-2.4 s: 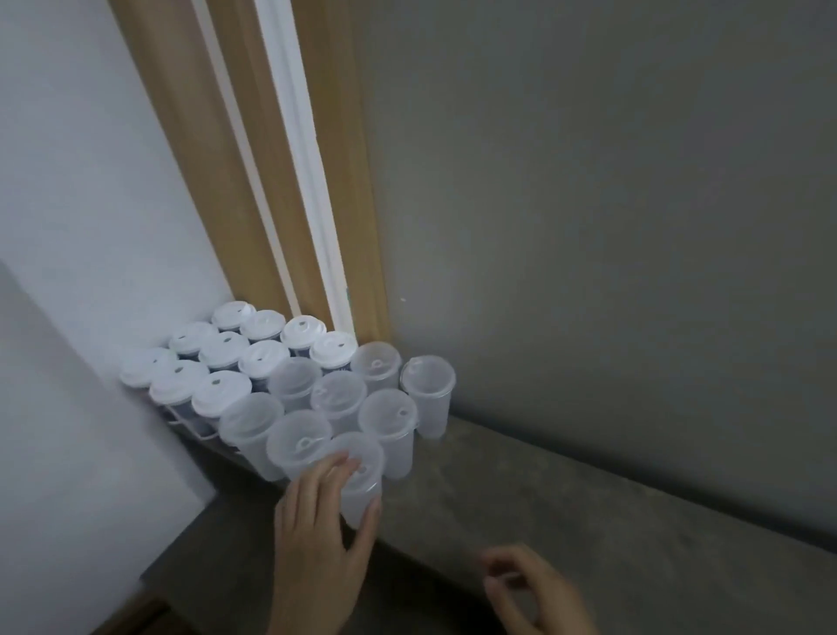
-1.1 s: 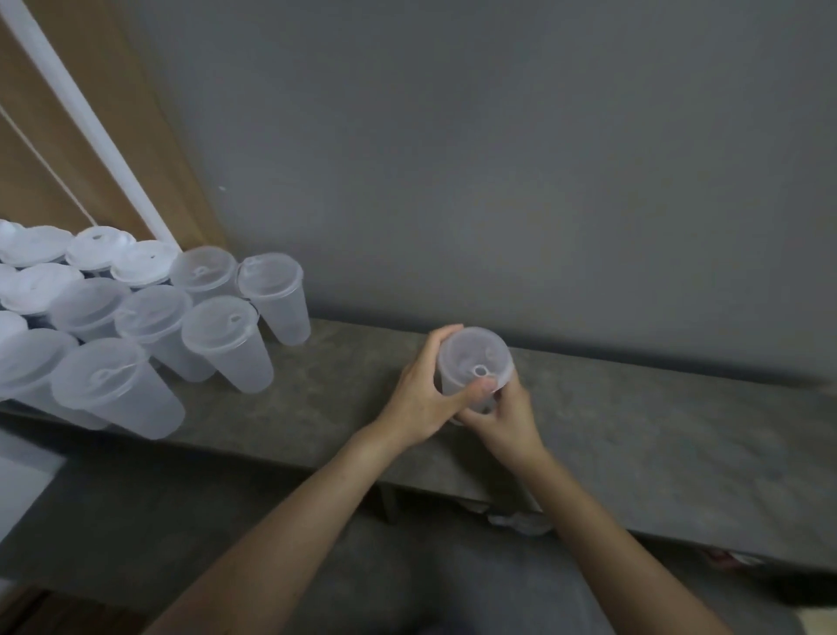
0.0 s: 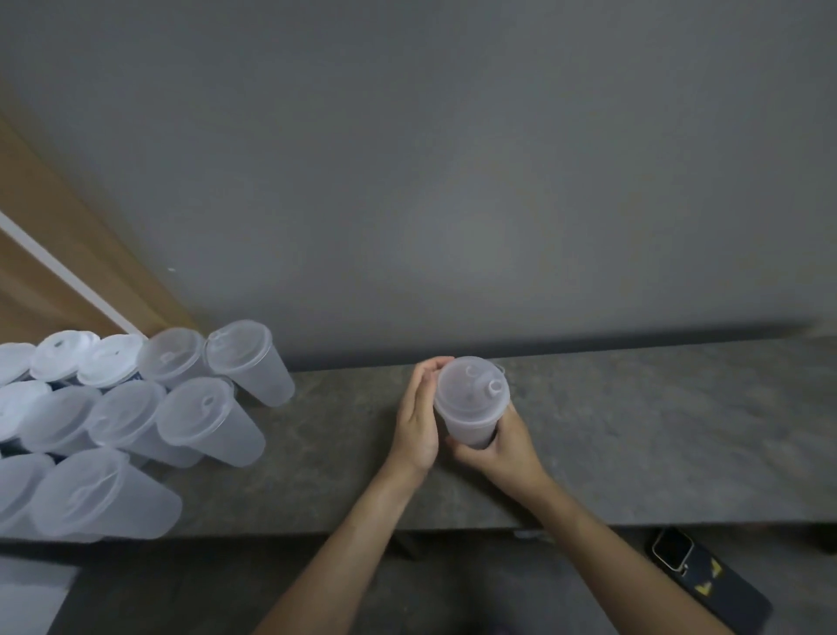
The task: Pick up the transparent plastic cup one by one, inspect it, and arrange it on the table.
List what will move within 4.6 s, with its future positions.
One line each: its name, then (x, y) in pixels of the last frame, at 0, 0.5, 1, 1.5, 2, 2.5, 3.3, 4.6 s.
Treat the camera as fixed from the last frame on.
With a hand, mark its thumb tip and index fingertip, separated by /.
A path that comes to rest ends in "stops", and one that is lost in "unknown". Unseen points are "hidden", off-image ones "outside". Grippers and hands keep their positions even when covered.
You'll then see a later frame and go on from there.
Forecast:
left hand: (429, 374)/(451, 370) (432, 378)/(455, 364) (438, 366)/(464, 354) (444, 364)/(468, 357) (447, 370)/(475, 360) (442, 369)/(471, 364) (436, 363)/(471, 368) (437, 378)/(464, 374)
right hand: (447, 441)/(469, 384) (437, 443)/(474, 376) (432, 449)/(472, 379) (449, 439)/(477, 381) (451, 440)/(478, 381) (442, 439)/(482, 375) stops

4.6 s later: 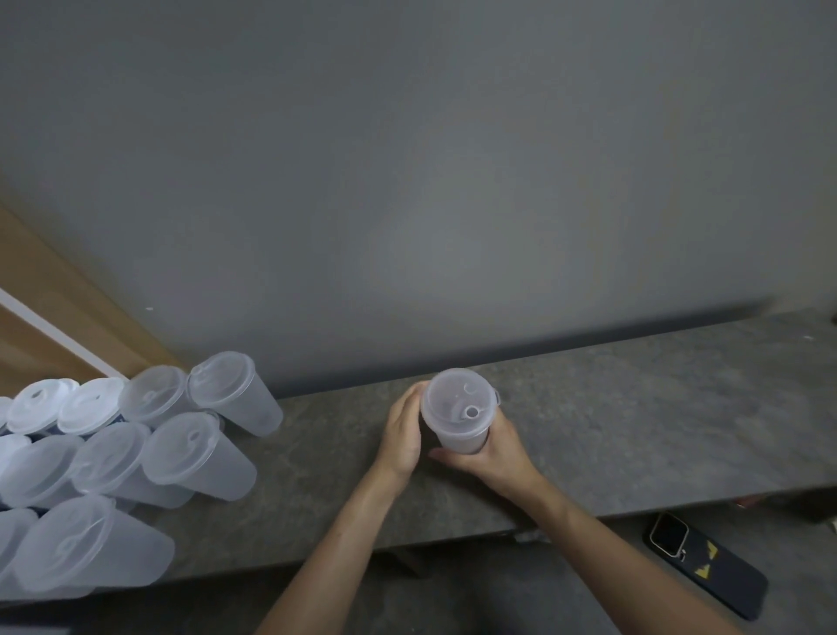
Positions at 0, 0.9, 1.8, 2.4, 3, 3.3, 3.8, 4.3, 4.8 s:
translucent plastic cup with lid: (460, 408) (468, 405) (459, 403) (451, 401) (525, 370) stops
translucent plastic cup with lid: (199, 457) (199, 457) (199, 457) (201, 448) (378, 425) (427, 409) (424, 415) (426, 417) (419, 419)
left hand: (420, 390)/(446, 383) (443, 365)/(464, 361) (422, 369)/(431, 359) (243, 460)/(196, 442) (401, 422)/(360, 379) (459, 419)/(418, 370) (443, 433)/(421, 381) (432, 427)/(419, 380) (430, 440)/(418, 420)
right hand: (431, 452)/(456, 391) (438, 445)/(466, 383) (440, 449)/(462, 388) (437, 453)/(450, 407) (501, 415)/(527, 372) (523, 439)/(555, 399) (408, 463)/(421, 406) stops

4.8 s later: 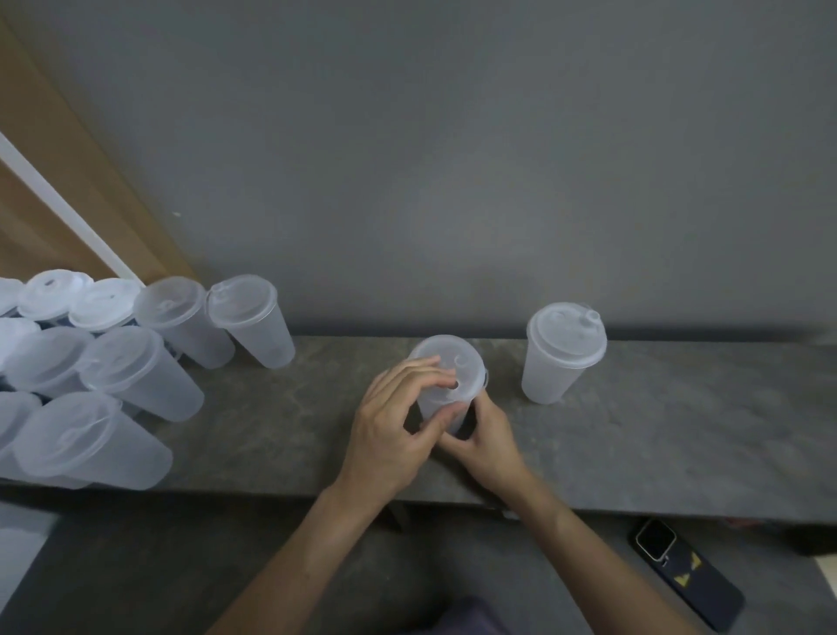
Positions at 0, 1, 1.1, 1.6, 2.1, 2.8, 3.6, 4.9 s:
left hand: (458, 401)/(448, 378) (445, 375)/(444, 370) (445, 378)/(443, 371) (448, 376)/(448, 371) (453, 377)/(452, 369) (445, 388)/(446, 372) (449, 394)/(435, 355) (415, 358)/(444, 355)

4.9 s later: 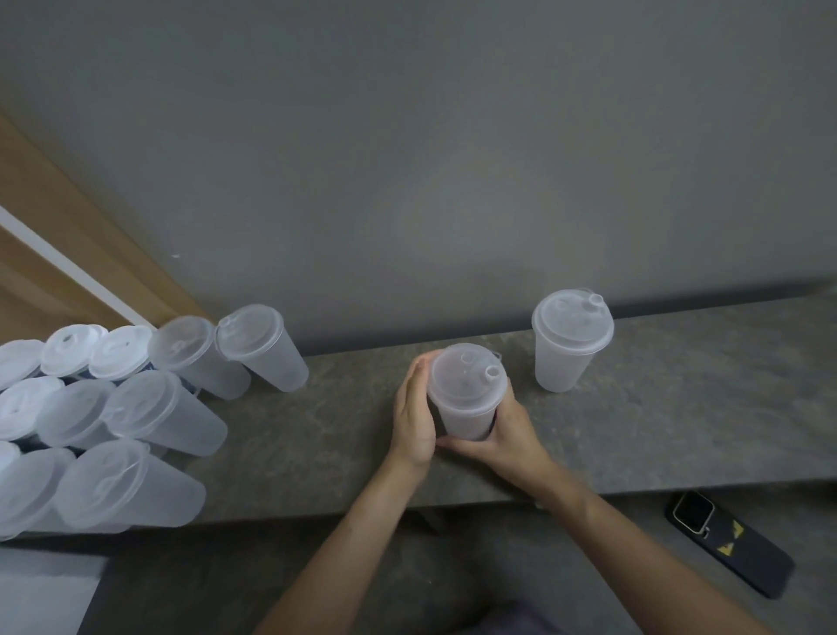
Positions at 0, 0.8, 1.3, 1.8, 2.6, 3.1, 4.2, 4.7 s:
translucent plastic cup with lid: (467, 389) (473, 389) (471, 391) (472, 394) (465, 392) (453, 379) (451, 350) (443, 327)
left hand: (425, 366)/(453, 359) (430, 363)/(463, 359) (448, 370)/(470, 354) (428, 369)/(458, 363) (436, 352)/(466, 347) (430, 306)/(462, 311) (426, 291)/(469, 329) (412, 269)/(434, 276)
right hand: (437, 439)/(470, 367) (439, 433)/(470, 369) (442, 429)/(467, 368) (451, 440)/(469, 376) (450, 440)/(461, 381) (450, 395)/(427, 400) (477, 330)/(411, 381) (489, 339)/(422, 388)

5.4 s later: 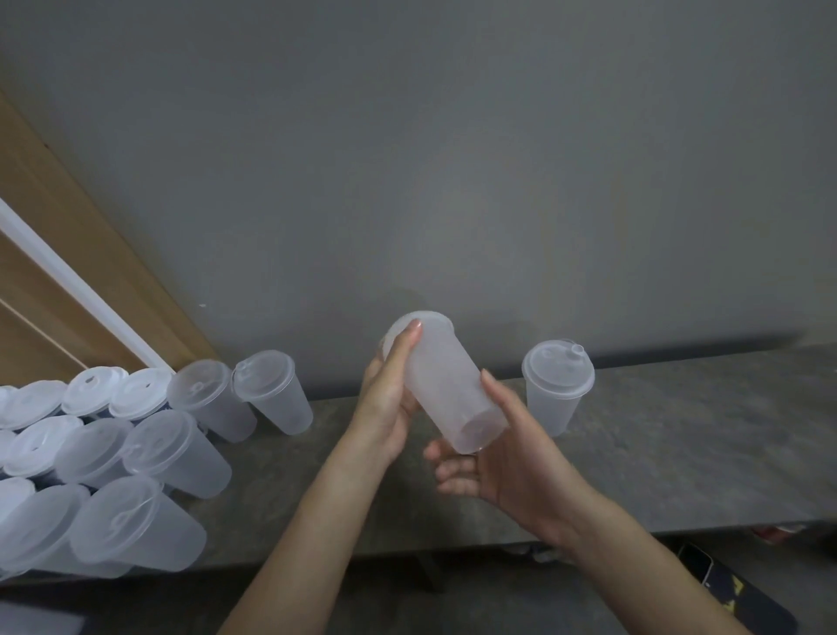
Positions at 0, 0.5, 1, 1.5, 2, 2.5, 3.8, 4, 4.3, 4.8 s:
translucent plastic cup with lid: (557, 385) (557, 385) (557, 385) (557, 385) (542, 386) (578, 386) outside stops
translucent plastic cup with lid: (445, 381) (449, 364) (448, 376) (447, 409) (457, 400) (455, 388) (721, 357) (725, 355) (804, 375) outside
left hand: (425, 323)/(432, 338) (427, 328)/(433, 308) (427, 335)/(456, 352) (481, 428)/(414, 367) (464, 435)/(444, 371) (456, 420)/(483, 361) (757, 392)/(707, 342) (760, 393)/(715, 343) outside/(779, 349) (783, 439)/(758, 400)
right hand: (470, 376)/(421, 427) (495, 374)/(434, 423) (483, 367)/(433, 433) (547, 431)/(588, 408) (532, 424)/(541, 357) (579, 429)/(539, 367) (827, 340)/outside (823, 378)/outside (772, 414)/(802, 364) outside

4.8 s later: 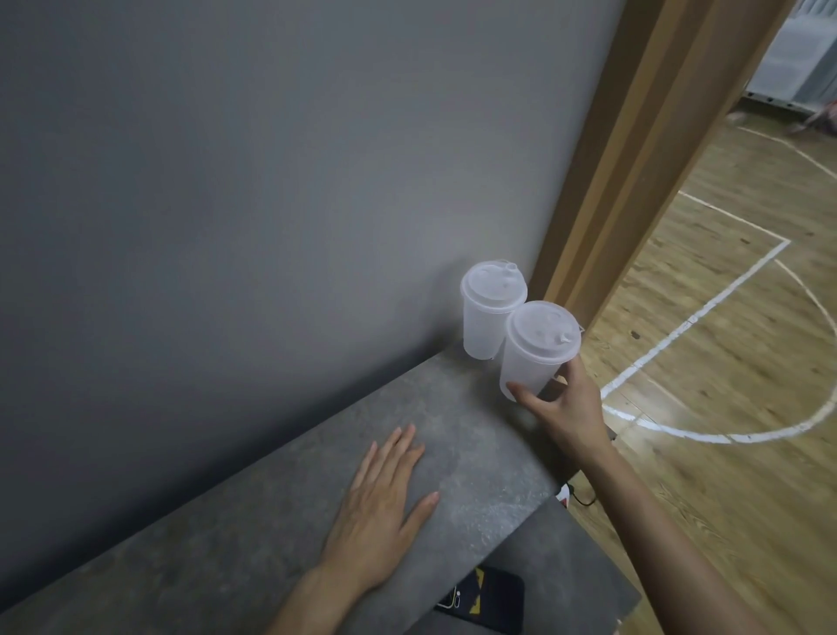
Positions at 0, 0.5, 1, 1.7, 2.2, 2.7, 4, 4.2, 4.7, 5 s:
translucent plastic cup with lid: hidden hidden hidden hidden hidden outside (44, 621) (40, 628) stops
translucent plastic cup with lid: outside outside outside outside outside outside (197, 521) (201, 544) (201, 544) hidden
left hand: (439, 489)/(423, 434) (437, 491)/(421, 436) (430, 492)/(416, 435) outside unknown
right hand: (507, 389)/(542, 341) (515, 387)/(550, 343) (520, 418)/(565, 373) outside outside outside outside/(148, 521) outside/(131, 531) outside outside

